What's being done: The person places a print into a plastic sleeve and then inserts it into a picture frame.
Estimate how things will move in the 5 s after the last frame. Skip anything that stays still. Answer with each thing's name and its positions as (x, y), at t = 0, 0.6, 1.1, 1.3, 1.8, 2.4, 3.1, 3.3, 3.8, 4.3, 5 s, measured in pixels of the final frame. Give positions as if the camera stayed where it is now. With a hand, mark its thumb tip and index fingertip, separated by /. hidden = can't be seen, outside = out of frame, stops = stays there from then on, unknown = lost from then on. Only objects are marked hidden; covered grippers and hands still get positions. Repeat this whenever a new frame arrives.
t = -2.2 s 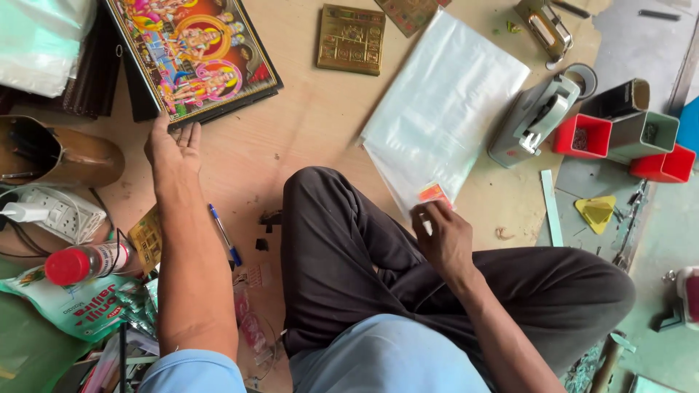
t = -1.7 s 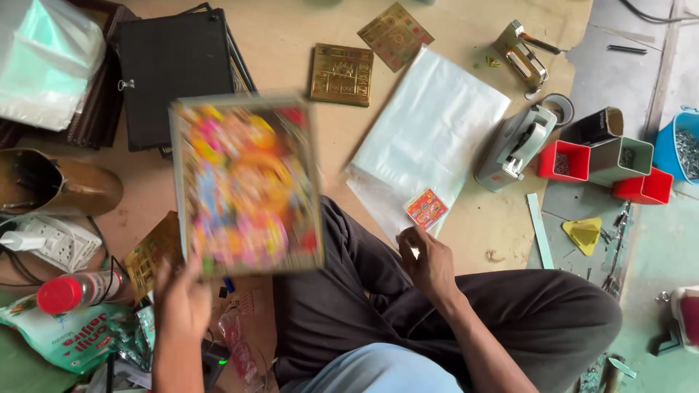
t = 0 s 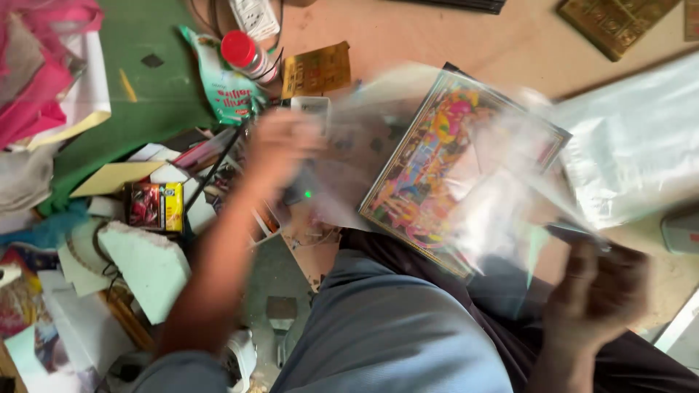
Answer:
framed colourful deity picture: (464, 175) (464, 175) (464, 175) (464, 175) (464, 175) (464, 175) (464, 175) (464, 175) (464, 175) (464, 175) (478, 198)
clear plastic sleeve: (448, 180) (462, 225) (610, 365) (604, 377) outside (632, 312) outside (684, 218) outside (650, 97) (545, 98)
left hand: (309, 132)/(309, 123) (318, 148)/(303, 111) (504, 277)/(510, 298) (512, 270)/(516, 307) (537, 288)/(549, 275) (520, 199)/(504, 209) (616, 231)/(581, 219) (623, 241)/(572, 226) (613, 225)/(645, 228) (558, 76)/(563, 68) (467, 85)/(468, 77)
right hand: (587, 241)/(598, 235) (600, 282)/(590, 282) outside outside outside outside (592, 258)/(633, 250) (607, 265)/(622, 255) (621, 256)/(642, 254) (633, 190)/(642, 191) (577, 168)/(586, 173)

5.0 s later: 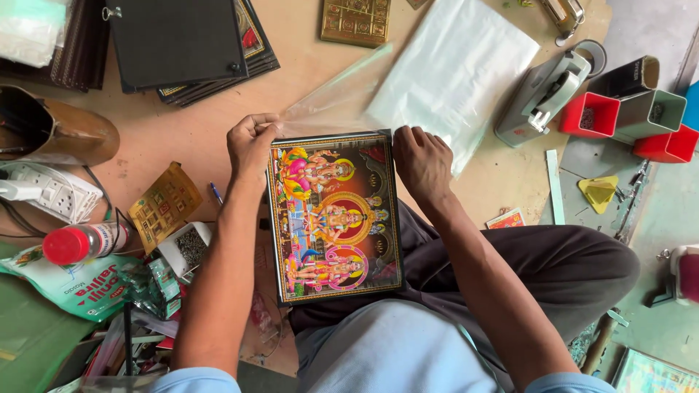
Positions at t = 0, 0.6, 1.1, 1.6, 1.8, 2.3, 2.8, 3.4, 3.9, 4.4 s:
framed colourful deity picture: (335, 216) (335, 226) (339, 218) (345, 236) (344, 246) (342, 251) (333, 249) (329, 246) (330, 244) (336, 245)
clear plastic sleeve: (339, 104) (313, 122) (304, 110) (294, 121) (295, 124) (299, 126) (297, 132) (298, 138) (291, 146) (295, 145)
left hand: (281, 127)/(278, 120) (258, 145)/(253, 139) (249, 150)/(245, 144) (240, 169)/(226, 175) (245, 178)/(229, 183) (243, 198)/(239, 194) (238, 203)/(235, 201) (247, 209)/(243, 208) (259, 227)/(255, 226) (252, 205)/(249, 198)
right hand: (395, 139)/(402, 139) (334, 193)/(356, 146) (369, 235)/(396, 190) (396, 216)/(402, 204) (396, 222)/(402, 215) (398, 230)/(400, 227) (397, 235)/(403, 232) (404, 237)/(401, 233) (411, 213)/(408, 222) (382, 161)/(380, 177)

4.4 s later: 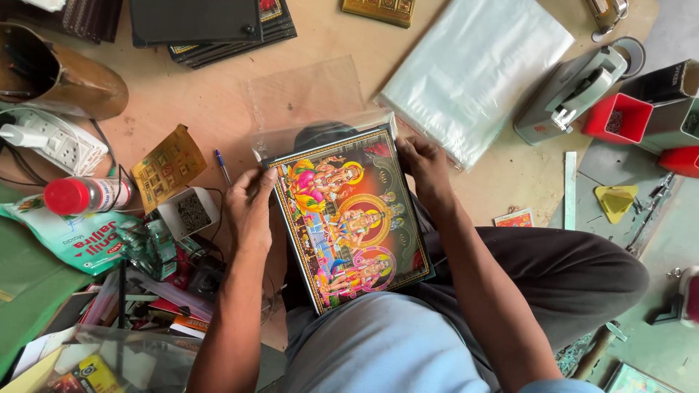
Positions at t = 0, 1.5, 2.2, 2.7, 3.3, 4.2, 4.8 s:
framed colourful deity picture: (349, 218) (378, 212) (403, 224) (399, 220) (429, 141) (383, 179) (349, 182)
clear plastic sleeve: (315, 115) (376, 155) (405, 189) (402, 203) (431, 116) (379, 171) (345, 175)
left hand: (266, 172)/(264, 166) (337, 187)/(364, 182) (328, 194)/(355, 190) (314, 265)/(331, 259) (355, 216)/(361, 214) (462, 180)/(482, 141) (465, 198)/(460, 185)
right hand: (402, 139)/(399, 156) (399, 175)/(435, 130) (459, 252)/(484, 228) (456, 306)/(471, 288) (446, 234)/(442, 235) (438, 227)/(432, 209) (422, 221)/(404, 209)

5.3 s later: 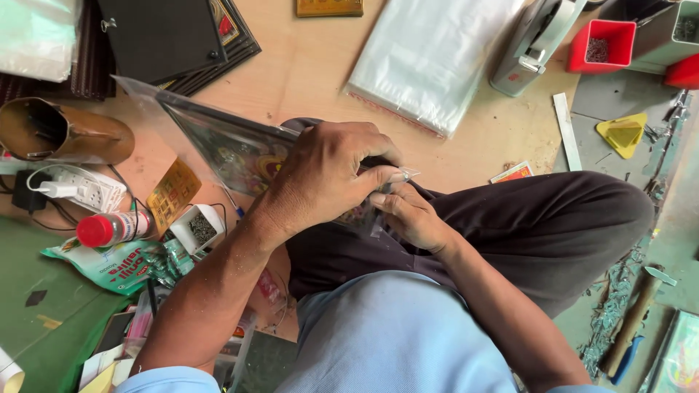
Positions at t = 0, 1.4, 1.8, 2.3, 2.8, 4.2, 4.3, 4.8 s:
framed colourful deity picture: (278, 164) (371, 130) (373, 144) (381, 153) (374, 173) (315, 217) (308, 215) (312, 190)
clear plastic sleeve: (273, 160) (371, 126) (373, 140) (380, 146) (374, 162) (315, 217) (308, 215) (311, 188)
left hand: (398, 172)/(396, 163) (196, 33)/(195, 46) (263, 100)/(255, 67) (271, 97)/(266, 93) (241, 165)/(230, 157) (187, 220)/(176, 191) (161, 219)/(144, 186) (223, 210)/(212, 199)
right hand: (376, 198)/(363, 202) (471, 137)/(469, 119) (484, 130)/(477, 119) (528, 128)/(506, 125) (528, 158)/(490, 160) (377, 241)/(381, 223) (376, 239)/(381, 213) (390, 199)/(404, 178)

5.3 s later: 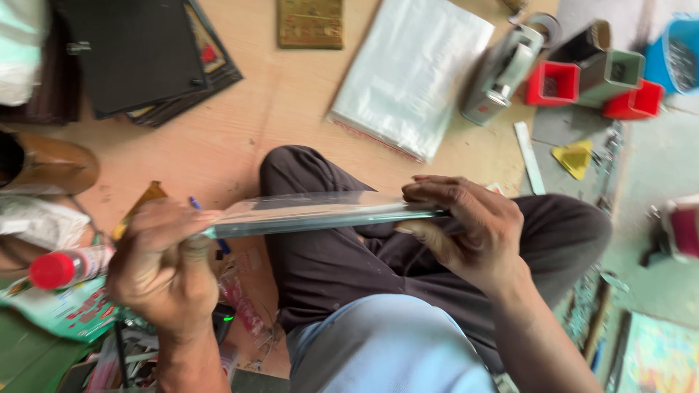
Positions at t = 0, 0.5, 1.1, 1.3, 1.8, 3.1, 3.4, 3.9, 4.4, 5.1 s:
framed colourful deity picture: (324, 214) (296, 255) (347, 255) (333, 249) (326, 257) (346, 248) (350, 247) (345, 242) (335, 226) (329, 232)
clear plastic sleeve: (324, 212) (296, 255) (347, 255) (333, 249) (326, 257) (346, 248) (350, 247) (345, 242) (335, 226) (329, 232)
left hand: (203, 216)/(203, 223) (207, 172)/(212, 183) (290, 161)/(297, 163) (283, 164)/(284, 164) (276, 173)/(279, 170) (318, 165)/(318, 162) (319, 167)/(320, 162) (316, 158)/(315, 155) (289, 147)/(298, 145) (303, 103)/(311, 101)
right hand: (399, 224)/(415, 193) (348, 367)/(376, 344) (436, 213)/(437, 203) (497, 128)/(498, 123) (498, 111)/(494, 116) (327, 198)/(351, 212) (328, 198)/(351, 213) (330, 196)/(362, 206) (458, 139)/(454, 145) (492, 104)/(487, 106)

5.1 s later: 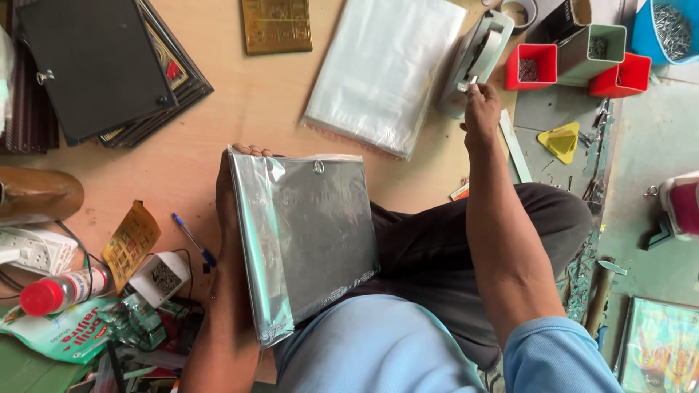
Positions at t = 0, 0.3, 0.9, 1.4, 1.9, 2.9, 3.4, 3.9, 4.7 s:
framed colourful deity picture: (306, 238) (303, 229) (324, 202) (315, 196) (315, 198) (291, 201) (296, 212) (303, 202) (304, 209)
clear plastic sleeve: (306, 238) (303, 229) (324, 202) (315, 196) (315, 198) (291, 201) (296, 212) (303, 202) (304, 209)
left hand: (264, 105)/(274, 102) (292, 84)/(302, 79) (276, 115)/(286, 107) (261, 131)/(270, 119) (242, 144)/(249, 138) (213, 181)/(207, 159) (205, 204)/(196, 195) (190, 204)/(183, 199) (147, 211)/(144, 217)
right hand: (474, 84)/(469, 86) (469, 89)/(467, 98) (418, 144)/(414, 149) (288, 278)/(299, 264) (295, 284)/(321, 269) (324, 189)/(319, 165) (381, 184)/(381, 157) (433, 148)/(428, 137) (454, 150)/(452, 148)

